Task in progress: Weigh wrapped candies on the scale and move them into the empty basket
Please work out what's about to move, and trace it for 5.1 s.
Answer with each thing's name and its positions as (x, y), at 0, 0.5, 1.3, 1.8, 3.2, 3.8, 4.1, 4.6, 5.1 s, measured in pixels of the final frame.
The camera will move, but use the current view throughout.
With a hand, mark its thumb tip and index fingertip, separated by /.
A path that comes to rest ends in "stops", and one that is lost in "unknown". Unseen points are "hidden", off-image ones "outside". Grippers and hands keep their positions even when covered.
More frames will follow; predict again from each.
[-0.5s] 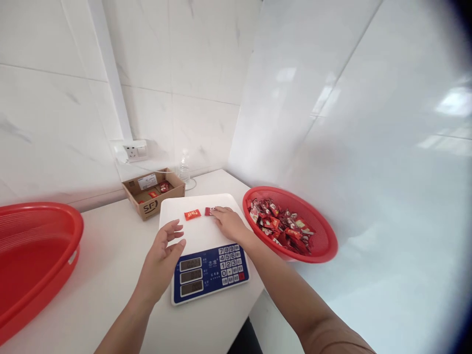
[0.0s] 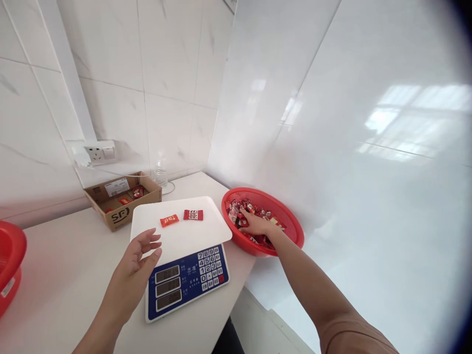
small dark red wrapped candy: hidden (243, 223) (181, 250) (180, 254) (182, 232) stops
red and yellow snack packet: hidden hidden hidden hidden hidden hidden (273, 235) (250, 215) (204, 233)
left hand: (160, 245)/(155, 230) (164, 247)/(161, 233) (176, 254)/(182, 258) (171, 249)/(175, 249) (165, 246)/(165, 237) (167, 249)/(167, 240) (168, 249)/(167, 240) (164, 246)/(165, 240) (156, 243)/(158, 238)
right hand: (241, 229)/(240, 207) (245, 230)/(239, 220) (183, 244)/(174, 247) (184, 253)/(181, 254) (214, 218)/(209, 214) (271, 242)/(266, 221) (273, 227)/(270, 213) (258, 207)/(254, 196) (203, 239)/(198, 223)

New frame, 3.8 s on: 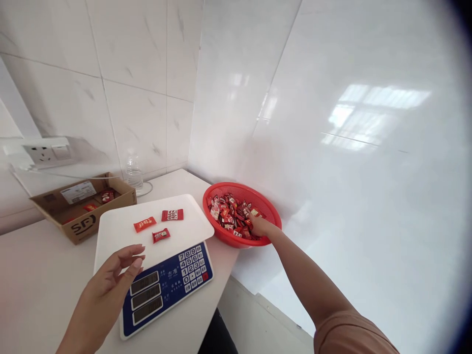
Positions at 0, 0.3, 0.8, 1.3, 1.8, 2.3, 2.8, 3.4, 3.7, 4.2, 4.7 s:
red and yellow snack packet: hidden (254, 227) (230, 210) (182, 234) (175, 233) (178, 227) stops
red packet with white spots: hidden hidden hidden hidden hidden hidden hidden hidden (248, 226) (247, 224) (220, 218)
left hand: (139, 258)/(140, 247) (139, 258)/(140, 248) (134, 255)/(138, 248) (123, 254)/(126, 248) (118, 255)/(123, 249) (118, 253)/(123, 248) (119, 252)/(122, 247) (122, 254)/(124, 248) (117, 254)/(120, 247) stops
right hand: (252, 234)/(246, 215) (253, 220)/(250, 206) (237, 202)/(233, 191) (183, 241)/(177, 224) (172, 242)/(169, 228) (211, 234)/(209, 223) (234, 222)/(230, 215) (244, 233)/(238, 228) (248, 225)/(242, 221) (247, 211)/(245, 206) (216, 200)/(216, 193)

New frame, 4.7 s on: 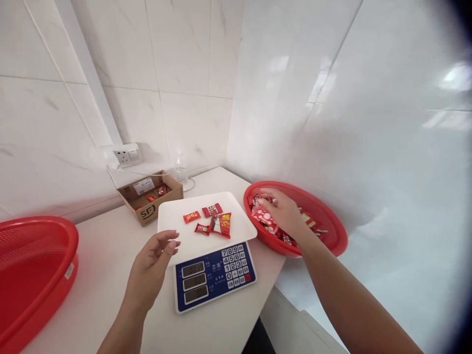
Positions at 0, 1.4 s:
red packet with white spots: (265, 218) (204, 220)
right hand: (261, 199)/(260, 191) (199, 240)/(197, 226)

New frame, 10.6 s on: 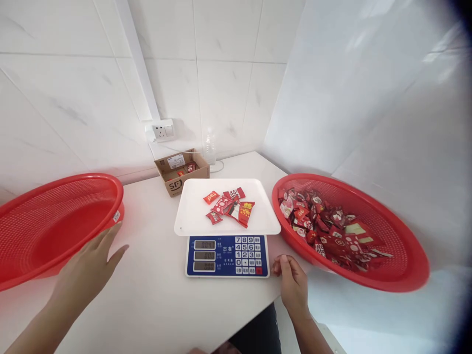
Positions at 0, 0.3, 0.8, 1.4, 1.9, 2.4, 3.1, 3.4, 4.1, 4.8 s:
small orange wrapped candy: (211, 197) (211, 197) (211, 197) (211, 197) (211, 197) (204, 197) (138, 201) (78, 254) stops
red candy with white lettered label: (235, 194) (235, 194) (235, 194) (235, 194) (235, 194) (235, 194) (235, 194) hidden hidden (222, 194)
small dark red wrapped candy: (214, 216) (214, 216) (214, 216) (210, 217) (180, 207) (63, 260) stops
red packet with white spots: (223, 205) (223, 205) (223, 205) (223, 205) (223, 205) (223, 205) (223, 205) (217, 208) (195, 194) (140, 241)
red plastic basket with sticker: (52, 226) (52, 227) (85, 232) (81, 235) (80, 236) (77, 242) stops
left hand: (125, 244)/(121, 216) (116, 225)/(108, 203) (163, 231)/(164, 217) (164, 241)/(171, 226) (160, 248)/(171, 236) (159, 252)/(172, 239) (161, 253)/(174, 236) (153, 256)/(174, 239) (157, 259)/(176, 239) (158, 260)/(176, 240)
right hand: (282, 255)/(275, 265) (280, 258)/(273, 265) (275, 257)/(270, 264) (207, 224)/(209, 215) (181, 211)/(177, 208) (218, 201)/(205, 197) (172, 190)/(167, 182) (216, 212)/(205, 203) (190, 190)/(188, 183) (231, 202)/(224, 193)

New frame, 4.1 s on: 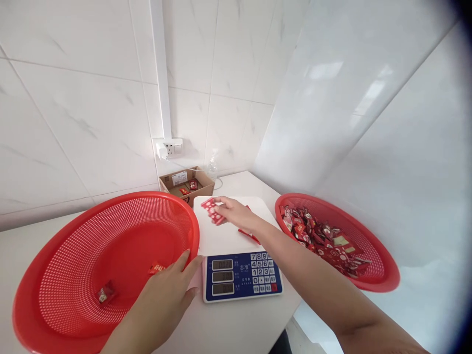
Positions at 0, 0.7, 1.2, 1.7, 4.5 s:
red candy with white lettered label: hidden (240, 212) (198, 213) (140, 260) (140, 260)
red and yellow snack packet: (250, 235) (250, 235) (250, 235) (249, 228) (147, 241)
red packet with white spots: (214, 211) (167, 265) (167, 265) (167, 265) hidden
left hand: (189, 284)/(203, 260) (189, 285)/(202, 261) (192, 282)/(203, 260) (190, 280)/(202, 260) (196, 261)/(197, 240)
right hand: (214, 208)/(208, 201) (243, 219)/(235, 211) (206, 200)/(202, 195) (249, 240)/(244, 218) (297, 219)/(293, 216)

